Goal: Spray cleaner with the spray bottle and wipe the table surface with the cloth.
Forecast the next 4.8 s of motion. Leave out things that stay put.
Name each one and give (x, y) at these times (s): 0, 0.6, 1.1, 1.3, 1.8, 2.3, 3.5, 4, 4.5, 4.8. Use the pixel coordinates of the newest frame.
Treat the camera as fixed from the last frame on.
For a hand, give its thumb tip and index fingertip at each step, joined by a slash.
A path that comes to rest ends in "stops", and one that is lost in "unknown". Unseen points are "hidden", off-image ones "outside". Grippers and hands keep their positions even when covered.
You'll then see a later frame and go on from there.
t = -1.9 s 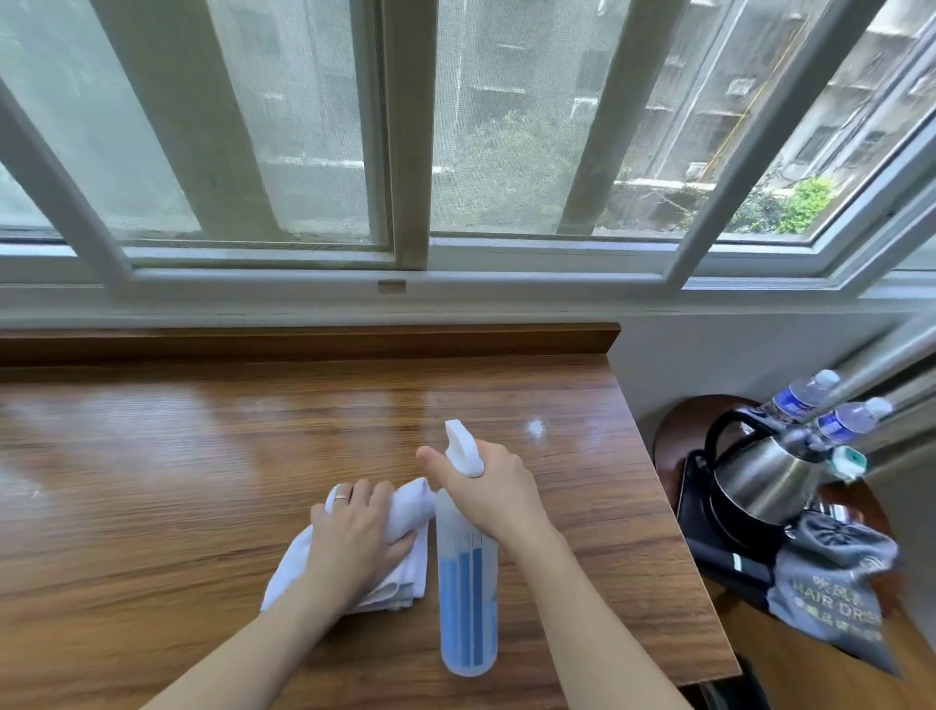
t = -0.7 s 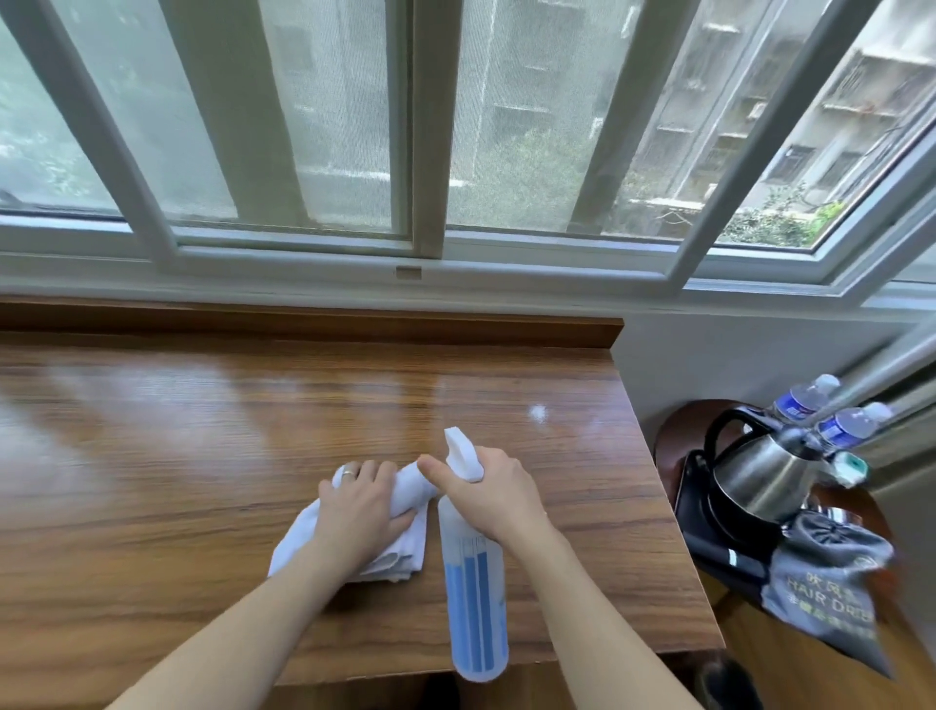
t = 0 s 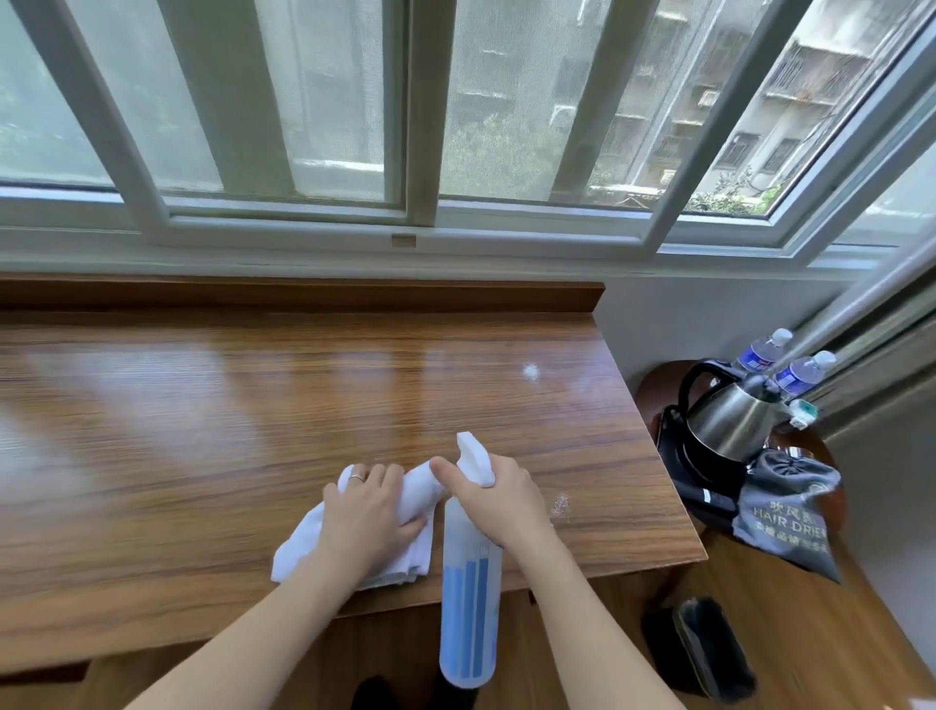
white cloth: (373, 530) (384, 499) (394, 566) (398, 581) (406, 511) (420, 590) (443, 555) (465, 496) (469, 482) (466, 529)
spray bottle with blue liquid: (471, 565) (494, 581) (523, 595) (525, 593) (539, 608) (559, 617) (587, 583) (585, 548) (594, 535) (593, 515)
left hand: (421, 526)/(391, 501) (423, 491)/(390, 470) (439, 549)/(408, 531) (444, 558)/(409, 542) (452, 487)/(414, 470) (471, 569)/(432, 551) (488, 531)/(452, 517) (510, 471)/(467, 468) (514, 472)/(471, 458) (514, 531)/(473, 497)
right hand: (436, 454)/(467, 489) (448, 474)/(486, 507) (477, 486)/(509, 520) (476, 486)/(507, 517) (490, 500)/(531, 533) (505, 517)/(543, 547) (540, 495)/(574, 521) (534, 468)/(572, 493) (542, 452)/(582, 477) (542, 430)/(584, 455)

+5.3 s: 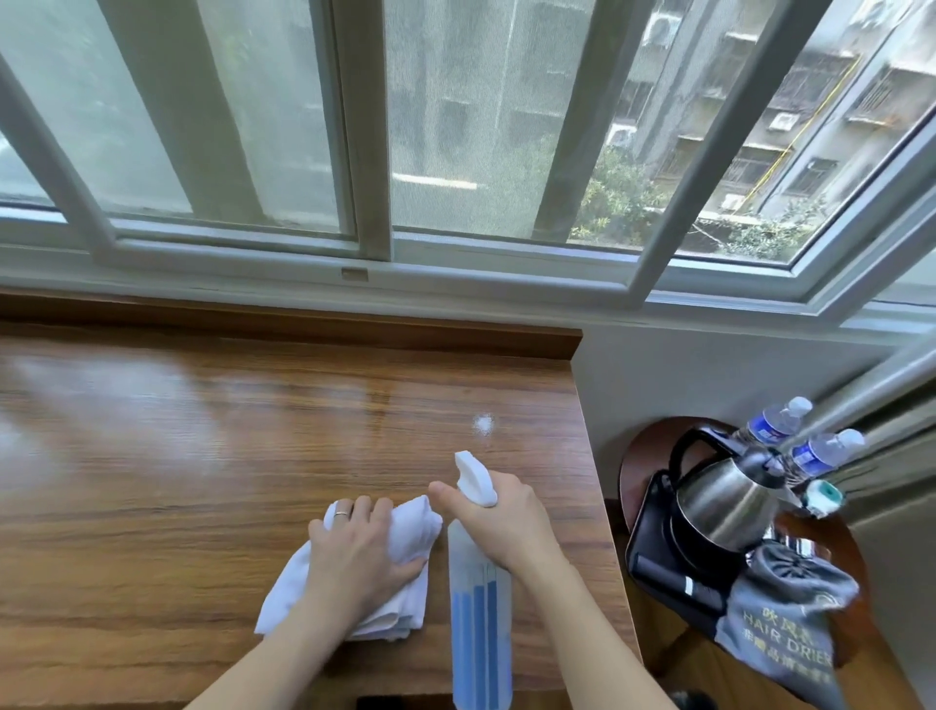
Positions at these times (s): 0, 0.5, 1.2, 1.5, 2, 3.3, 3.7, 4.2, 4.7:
white cloth: (366, 574) (390, 483) (390, 491) (406, 426) (397, 470) (407, 439) (418, 385) (422, 419) (414, 429)
spray bottle with blue liquid: (480, 587) (474, 534) (490, 476) (498, 469) (503, 465) (512, 431) (519, 424) (540, 438) (552, 473)
left hand: (423, 566)/(378, 538) (438, 474)/(401, 454) (439, 480)/(402, 463) (448, 422)/(411, 404) (441, 457)/(407, 447) (449, 429)/(416, 412) (454, 378)/(421, 361) (461, 416)/(434, 391) (456, 414)/(416, 405)
right hand: (434, 480)/(475, 514) (448, 434)/(481, 467) (460, 389)/(485, 422) (464, 392)/(496, 421) (473, 377)/(496, 413) (480, 358)/(508, 385) (488, 360)/(522, 377) (507, 375)/(539, 389) (501, 414)/(540, 425)

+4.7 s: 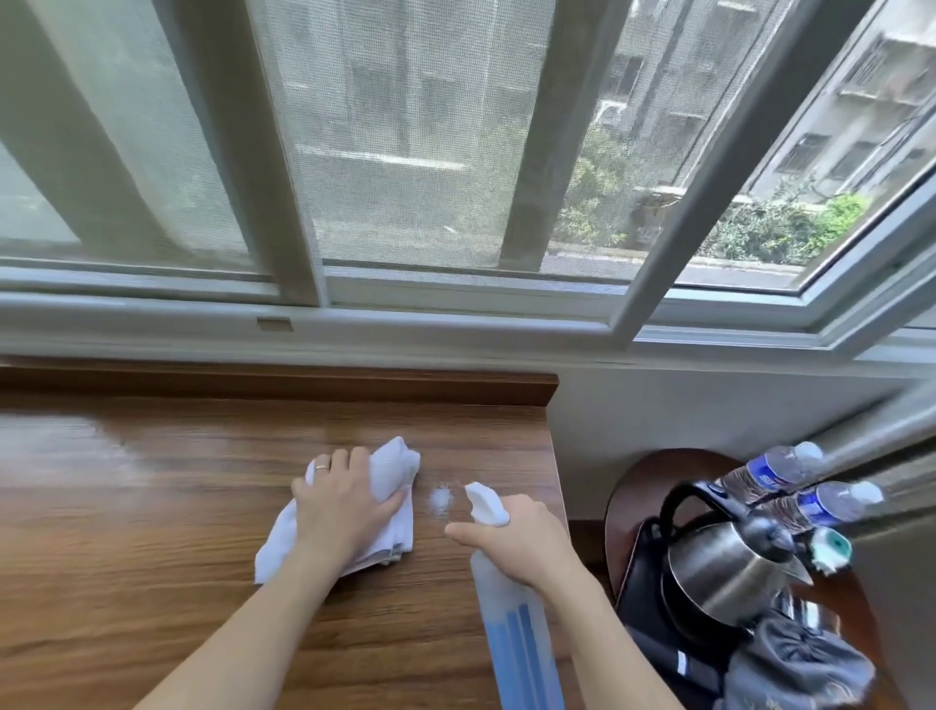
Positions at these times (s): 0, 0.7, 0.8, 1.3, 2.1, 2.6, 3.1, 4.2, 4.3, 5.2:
white cloth: (352, 514) (361, 495) (368, 478) (391, 447) (420, 452) (426, 509) (422, 487) (418, 517) (421, 489) (417, 573)
spray bottle with blue liquid: (509, 609) (520, 594) (520, 584) (518, 558) (524, 547) (528, 545) (522, 543) (524, 549) (524, 545) (525, 540)
left hand: (404, 493)/(357, 479) (404, 472)/(363, 463) (408, 459)/(367, 449) (431, 427)/(403, 414) (461, 426)/(425, 415) (472, 487)/(440, 472) (459, 461)/(431, 449) (467, 488)/(432, 473) (464, 465)/(429, 454) (476, 574)/(446, 522)
right hand: (447, 522)/(496, 538) (461, 507)/(505, 527) (462, 500)/(508, 520) (460, 479)/(504, 498) (473, 467)/(511, 493) (482, 460)/(508, 489) (477, 458)/(501, 486) (477, 463)/(504, 491) (478, 460)/(506, 486) (489, 439)/(515, 472)

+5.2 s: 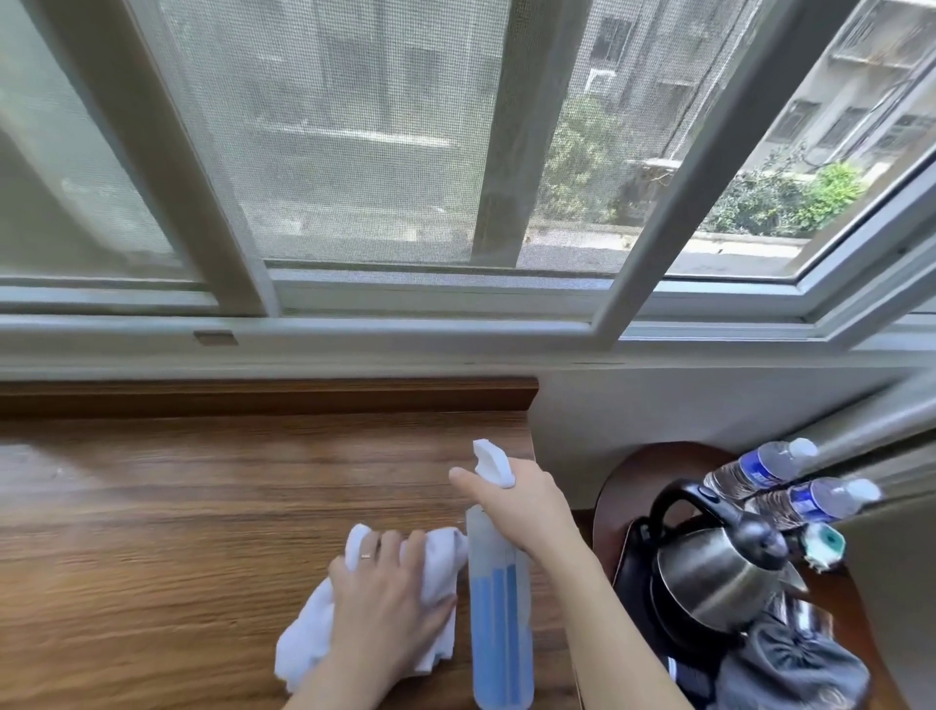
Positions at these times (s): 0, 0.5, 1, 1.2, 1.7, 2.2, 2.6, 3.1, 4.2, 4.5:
white cloth: (385, 609) (400, 514) (407, 479) (395, 537) (387, 629) (400, 544) (391, 597) (377, 661) (373, 659) (369, 706)
spray bottle with blue liquid: (497, 578) (497, 574) (501, 583) (504, 593) (524, 690) outside outside outside outside outside
left hand: (450, 606)/(417, 549) (458, 491)/(413, 478) (459, 459)/(420, 429) (451, 535)/(413, 499) (444, 623)/(398, 584) (453, 525)/(406, 506) (450, 582)/(405, 551) (436, 649)/(388, 614) (431, 650)/(388, 596) (430, 687)/(389, 633)
right hand: (457, 465)/(488, 500) (457, 464)/(474, 489) (460, 467)/(485, 500) (465, 472)/(500, 504) (466, 561)/(509, 591) (472, 630)/(522, 665) (474, 691)/outside outside outside outside

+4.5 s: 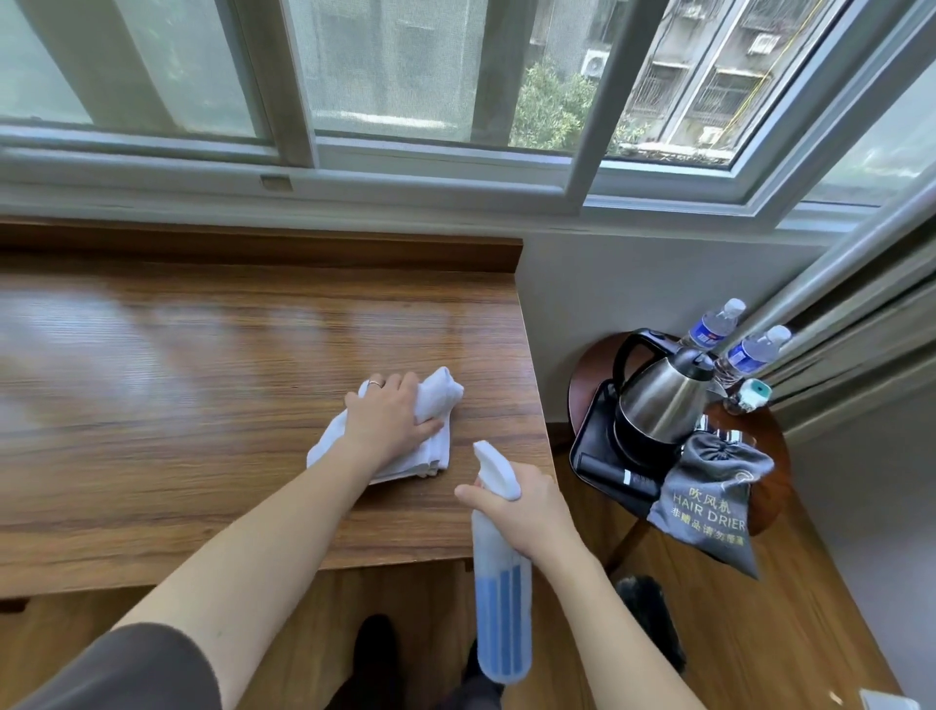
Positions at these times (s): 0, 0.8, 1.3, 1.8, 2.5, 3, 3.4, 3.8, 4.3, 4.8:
white cloth: (398, 429) (399, 510) (418, 474) (430, 577) (455, 497) (467, 558) (475, 501) (493, 528) (495, 518) (469, 479)
spray bottle with blue liquid: (500, 568) (502, 537) (519, 544) (553, 542) (578, 547) (594, 558) (608, 559) (617, 571) (631, 554) (619, 532)
left hand: (442, 415)/(411, 388) (451, 488)/(412, 471) (464, 466)/(428, 447) (485, 563)/(450, 535) (511, 492)/(465, 467) (524, 559)/(481, 524) (529, 482)/(479, 458) (551, 513)/(501, 495) (546, 494)/(492, 483) (522, 457)/(470, 440)
right hand: (459, 485)/(484, 502) (464, 451)/(483, 469) (485, 457)/(504, 478) (512, 453)/(540, 477) (536, 462)/(554, 482) (550, 474)/(563, 492) (560, 477)/(586, 496) (567, 494)/(594, 508) (572, 484)/(608, 495) (556, 461)/(598, 472)

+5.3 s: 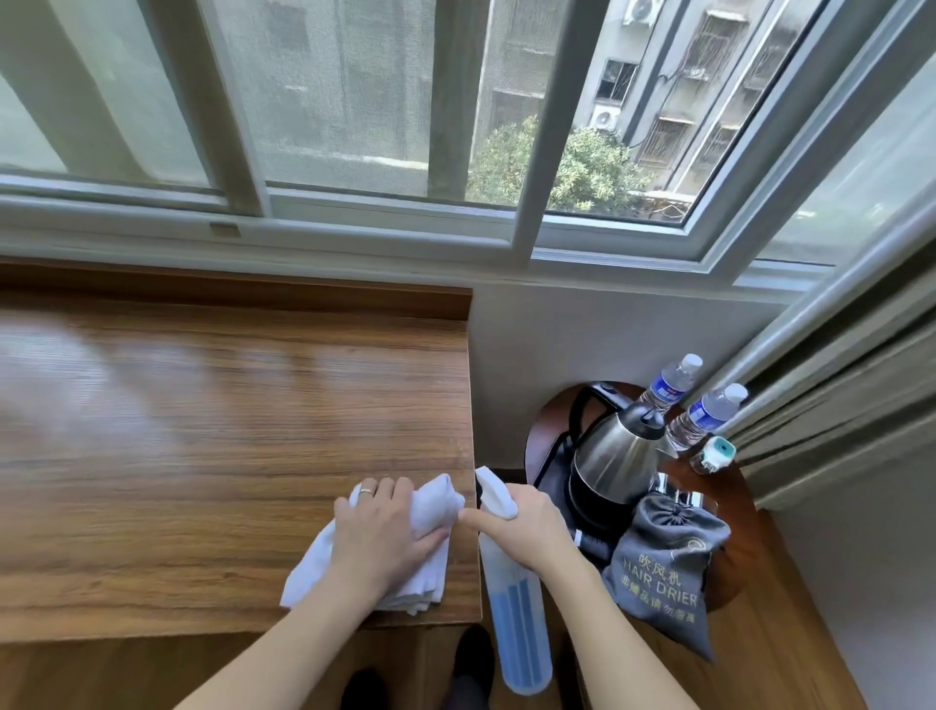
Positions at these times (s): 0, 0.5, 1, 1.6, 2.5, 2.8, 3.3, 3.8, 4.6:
white cloth: (386, 547) (404, 528) (417, 430) (418, 485) (420, 381) (420, 427) (412, 378) (414, 367) (413, 349)
spray bottle with blue liquid: (513, 584) (521, 519) (520, 473) (511, 444) (514, 421) (513, 422) (499, 411) (491, 389) (490, 376)
left hand: (446, 532)/(399, 515) (462, 495)/(413, 493) (464, 404)/(416, 402) (475, 476)/(428, 458) (463, 367)/(421, 358) (471, 418)/(427, 403) (453, 364)/(415, 352) (460, 362)/(424, 348) (456, 336)/(413, 322)
right hand: (463, 508)/(503, 521) (474, 458)/(503, 471) (472, 425)/(500, 434) (469, 395)/(491, 411) (475, 376)/(497, 389) (473, 381)/(497, 390) (463, 368)/(481, 383) (456, 347)/(479, 363) (455, 337)/(478, 352)

